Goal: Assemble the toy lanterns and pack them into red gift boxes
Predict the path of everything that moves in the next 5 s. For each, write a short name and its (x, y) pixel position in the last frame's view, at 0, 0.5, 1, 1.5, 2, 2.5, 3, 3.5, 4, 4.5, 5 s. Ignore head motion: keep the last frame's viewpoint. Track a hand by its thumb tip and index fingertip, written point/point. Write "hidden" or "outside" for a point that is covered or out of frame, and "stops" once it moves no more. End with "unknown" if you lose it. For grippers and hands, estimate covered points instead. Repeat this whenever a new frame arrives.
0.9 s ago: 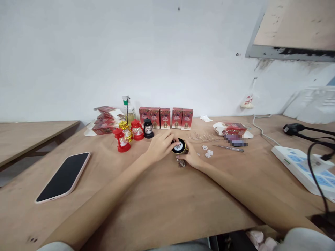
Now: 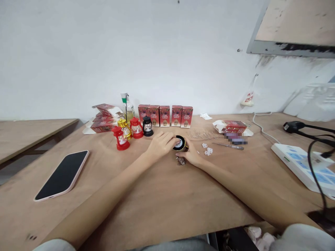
black and gold toy lantern: (181, 144) (181, 143) (181, 144) (180, 144) (181, 144) (179, 143) (179, 146) (179, 146) (179, 147) (179, 147) (207, 128)
left hand: (179, 142)/(177, 141) (176, 141)/(177, 141) (176, 142)/(176, 142) (176, 139)/(176, 141) (178, 143)/(177, 143) (179, 142)/(177, 136) (183, 144)/(180, 139) (182, 145)/(181, 139) (180, 145)/(181, 139) (181, 146)/(181, 140) (194, 152)/(193, 149)
right hand: (176, 153)/(177, 140) (176, 153)/(177, 139) (176, 153)/(177, 141) (176, 154)/(176, 141) (176, 153)/(177, 141) (176, 154)/(177, 141) (176, 155)/(175, 140) (176, 156)/(176, 141) (176, 156)/(176, 142) (176, 155)/(176, 143) (199, 133)/(205, 124)

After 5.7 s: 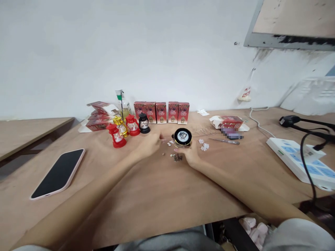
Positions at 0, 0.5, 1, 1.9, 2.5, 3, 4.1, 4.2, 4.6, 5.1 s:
black and gold toy lantern: (182, 137) (174, 147) (171, 150) (169, 154) stops
white battery cover: hidden (163, 136) (168, 155) stops
left hand: (165, 140)/(165, 141) (167, 136)/(168, 134) (163, 160)/(170, 161) (157, 161)/(170, 159) (157, 161)/(169, 159) (167, 163)/(171, 159) (166, 156)/(169, 156) (167, 156)/(169, 156) (168, 162)/(170, 156) (167, 154)/(168, 151)
right hand: (173, 146)/(178, 139) (167, 160)/(171, 145) (164, 164)/(166, 148) (162, 165)/(166, 149) (164, 165)/(166, 149) (164, 164)/(167, 149) (164, 166)/(164, 150) stops

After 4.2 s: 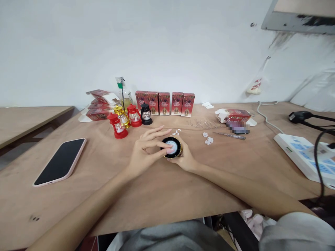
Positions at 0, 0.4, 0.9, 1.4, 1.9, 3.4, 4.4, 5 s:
black and gold toy lantern: (172, 147) (172, 147) (171, 147) (171, 151) (171, 151) (169, 148) (157, 138) (153, 135)
white battery cover: (172, 147) (171, 147) (171, 146) (171, 151) (171, 152) (165, 152) (150, 139) (144, 135)
left hand: (170, 149)/(173, 149) (171, 155)/(173, 149) (171, 147)/(171, 144) (174, 154)/(175, 140) (174, 156)/(175, 142) (163, 148)/(169, 141) (148, 133)/(152, 129) (151, 131)/(147, 129)
right hand: (166, 158)/(167, 143) (165, 159)/(167, 143) (166, 158)/(167, 143) (166, 155)/(170, 143) (166, 154)/(169, 141) (176, 151)/(173, 135) (179, 133)/(181, 131) (172, 134)/(174, 131)

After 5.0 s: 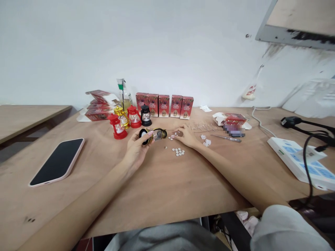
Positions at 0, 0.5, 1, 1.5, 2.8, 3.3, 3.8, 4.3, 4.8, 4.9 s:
black and gold toy lantern: (153, 136) (146, 134) (156, 135) (159, 135) stops
white battery cover: (144, 136) (142, 136) (156, 138) (159, 133) stops
left hand: (152, 132)/(147, 130) (153, 134)/(144, 128) (161, 143)/(157, 130) (163, 139)/(161, 124) stops

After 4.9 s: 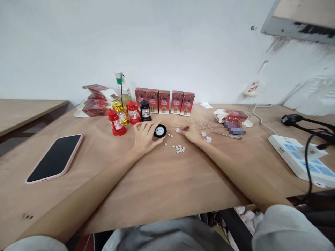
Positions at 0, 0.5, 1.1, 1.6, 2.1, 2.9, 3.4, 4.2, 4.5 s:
black and gold toy lantern: (160, 131) (159, 130) (156, 130) (160, 135) (162, 138) (162, 136) (162, 136) (163, 139) (163, 139)
white battery cover: (160, 131) (160, 130) (159, 131) (162, 135) (165, 139) (164, 137) (164, 137) (165, 139) (166, 140)
left hand: (163, 136)/(161, 121) (163, 136)/(161, 121) (163, 135)/(158, 120) (167, 142)/(162, 127) (168, 144)/(165, 130) (168, 142)/(164, 128) (167, 141)/(164, 128) (168, 146)/(167, 132) (169, 147)/(168, 133)
right hand: (177, 130)/(181, 131) (182, 125)/(182, 126) (173, 132)/(173, 135) (172, 135)/(168, 136) (169, 134)/(169, 135) (169, 136)/(167, 136) (168, 137)/(166, 139) (166, 139)/(168, 137) (166, 139)/(170, 137)

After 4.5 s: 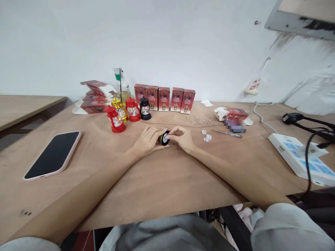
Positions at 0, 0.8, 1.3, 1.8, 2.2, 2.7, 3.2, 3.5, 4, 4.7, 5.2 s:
black and gold toy lantern: (163, 137) (162, 133) (159, 129) (147, 119) (149, 121) (155, 126) (157, 126) (157, 126) (158, 127) (161, 130) (165, 128)
white battery cover: (165, 138) (165, 137) (158, 134) hidden hidden hidden hidden hidden hidden hidden hidden
thin gold wire handle: hidden hidden (200, 122) (194, 121) (203, 122) (178, 125) (175, 128) (174, 128) (175, 128) (177, 130) (181, 128)
left hand: (168, 146)/(168, 131) (167, 142)/(167, 133) (162, 136)/(161, 122) (137, 116)/(136, 115) (139, 116)/(139, 116) (144, 119)/(148, 121) (147, 120)/(150, 121) (147, 120)/(150, 121) (147, 120)/(152, 122) (151, 122)/(155, 125) (159, 127)/(157, 125)
right hand: (165, 137)/(169, 135) (198, 123)/(201, 124) (205, 117)/(206, 118) (199, 112)/(200, 115) (205, 114)/(208, 117) (181, 122)/(182, 121) (179, 125)/(179, 124) (180, 123)/(180, 124) (179, 124)/(179, 123) (177, 126)/(176, 127) (182, 121)/(185, 120)

